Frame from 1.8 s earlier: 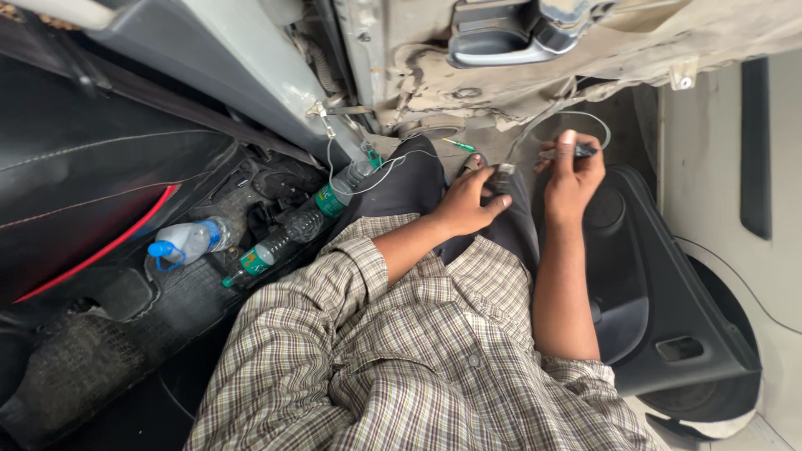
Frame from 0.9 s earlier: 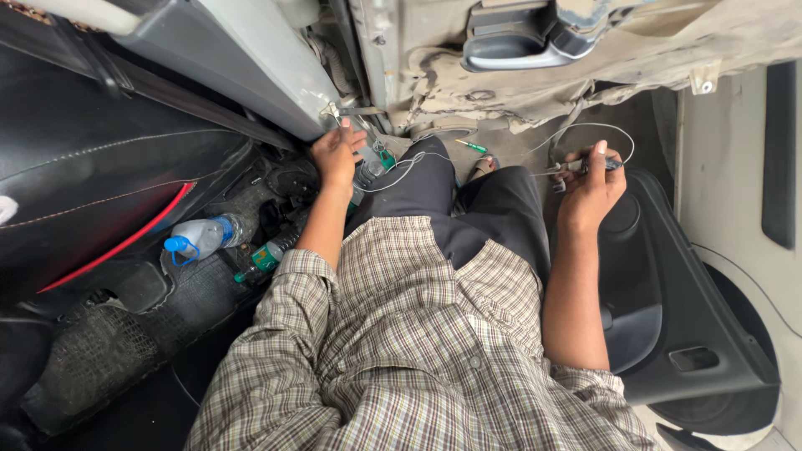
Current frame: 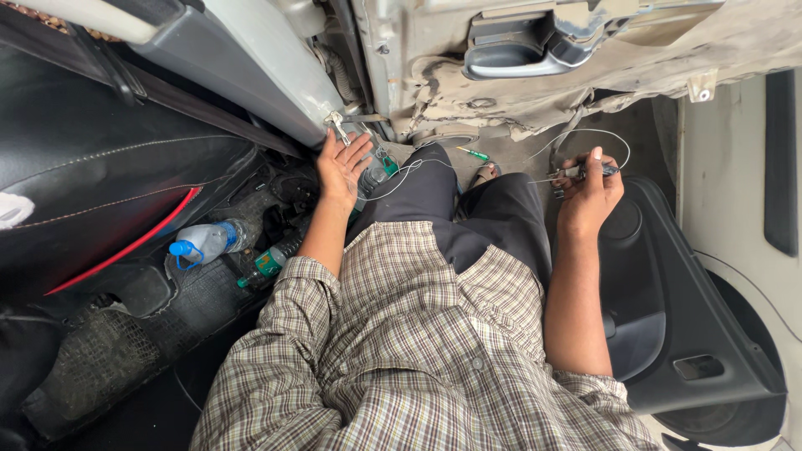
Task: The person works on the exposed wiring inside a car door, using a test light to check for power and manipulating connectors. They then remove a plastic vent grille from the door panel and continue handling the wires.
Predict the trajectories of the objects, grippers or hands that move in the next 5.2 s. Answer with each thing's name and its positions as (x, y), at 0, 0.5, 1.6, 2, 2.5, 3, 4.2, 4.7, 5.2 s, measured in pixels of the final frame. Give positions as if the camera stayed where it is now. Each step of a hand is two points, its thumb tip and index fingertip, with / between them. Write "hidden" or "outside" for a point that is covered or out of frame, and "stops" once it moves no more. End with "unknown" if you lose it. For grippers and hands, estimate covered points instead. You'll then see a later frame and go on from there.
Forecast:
test light probe with wire lead: (590, 172) (593, 170) (647, 181) (593, 166) (583, 165) (582, 167) (582, 163) (572, 162) (571, 163)
black switch connector on wiring harness: (558, 184) (558, 184) (547, 186) (509, 178) (513, 187) (512, 187) (507, 182) stops
left hand: (327, 132)/(356, 133) (337, 152)/(357, 156) (559, 195)/(546, 190) (514, 184)/(508, 173) (508, 197)/(513, 182) (507, 196)/(507, 184) (502, 191)/(505, 179) (520, 190)/(507, 176) (530, 186)/(500, 183)
right hand: (600, 149)/(587, 159) (599, 151)/(590, 158) (676, 172)/(662, 168) (578, 165)/(585, 150) (563, 165)/(571, 153) (562, 166)/(570, 153) (561, 162)/(570, 150) (553, 162)/(559, 150) (556, 162)/(557, 151)

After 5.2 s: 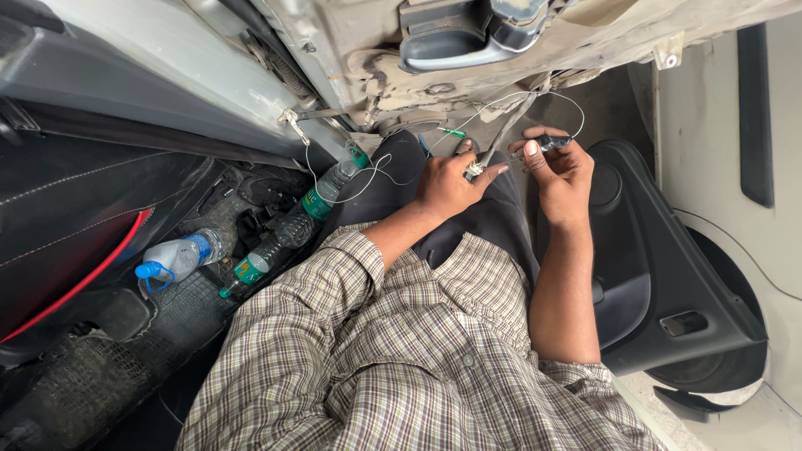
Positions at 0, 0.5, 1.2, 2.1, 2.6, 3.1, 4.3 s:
left hand: (504, 171)/(473, 170) (486, 182)/(477, 166) (473, 201)/(475, 172) (482, 204)/(480, 165) (490, 196)/(478, 156) (489, 192)/(475, 157) (490, 197)/(474, 145)

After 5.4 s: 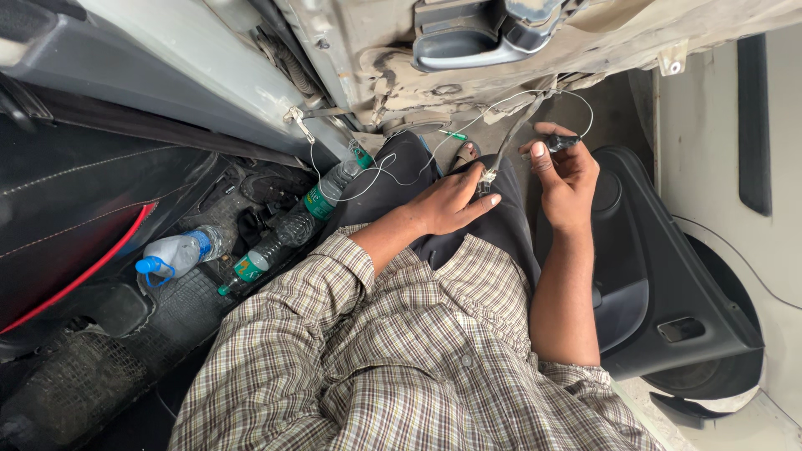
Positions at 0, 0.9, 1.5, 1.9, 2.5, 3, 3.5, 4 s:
left hand: (496, 199)/(485, 171) (496, 203)/(483, 162) (488, 208)/(480, 170) (493, 204)/(478, 164) (490, 206)/(478, 153) stops

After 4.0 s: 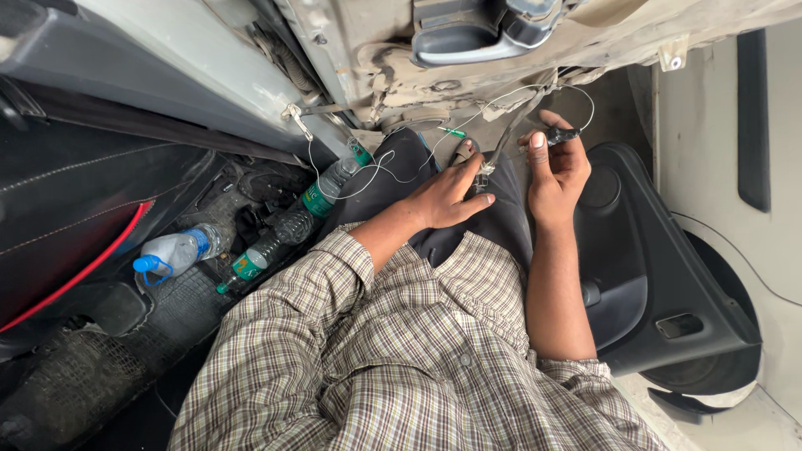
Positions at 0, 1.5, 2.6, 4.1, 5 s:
right hand: (536, 134)/(542, 115) (527, 136)/(527, 129) (527, 136)/(528, 126) (529, 135)/(530, 124) (537, 132)/(542, 116)

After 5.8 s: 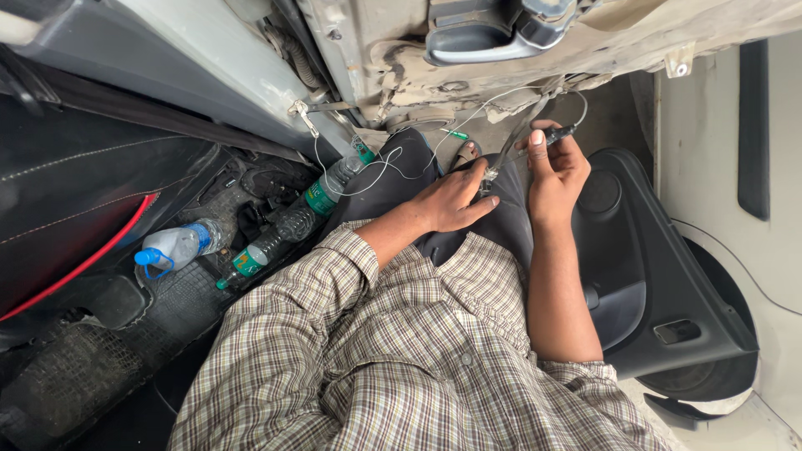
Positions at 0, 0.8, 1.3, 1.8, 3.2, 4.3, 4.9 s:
right hand: (534, 133)/(531, 126) (530, 134)/(526, 127) (530, 134)/(525, 126) (531, 134)/(526, 126) (546, 133)/(548, 117) (527, 132)/(527, 125) (529, 133)/(528, 124)

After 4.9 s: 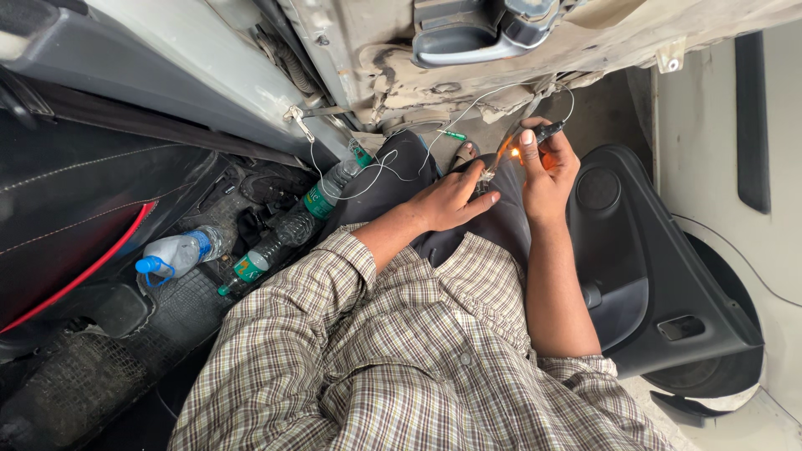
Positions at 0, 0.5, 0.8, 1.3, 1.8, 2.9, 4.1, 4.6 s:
test light probe with wire lead: (539, 137) (540, 136) (544, 135) (569, 137) (551, 136) (537, 135) stops
right hand: (524, 133)/(524, 124) (526, 132)/(523, 123) (531, 131)/(528, 118) (556, 130)/(559, 113) (540, 131)/(542, 116) (525, 131)/(525, 123) stops

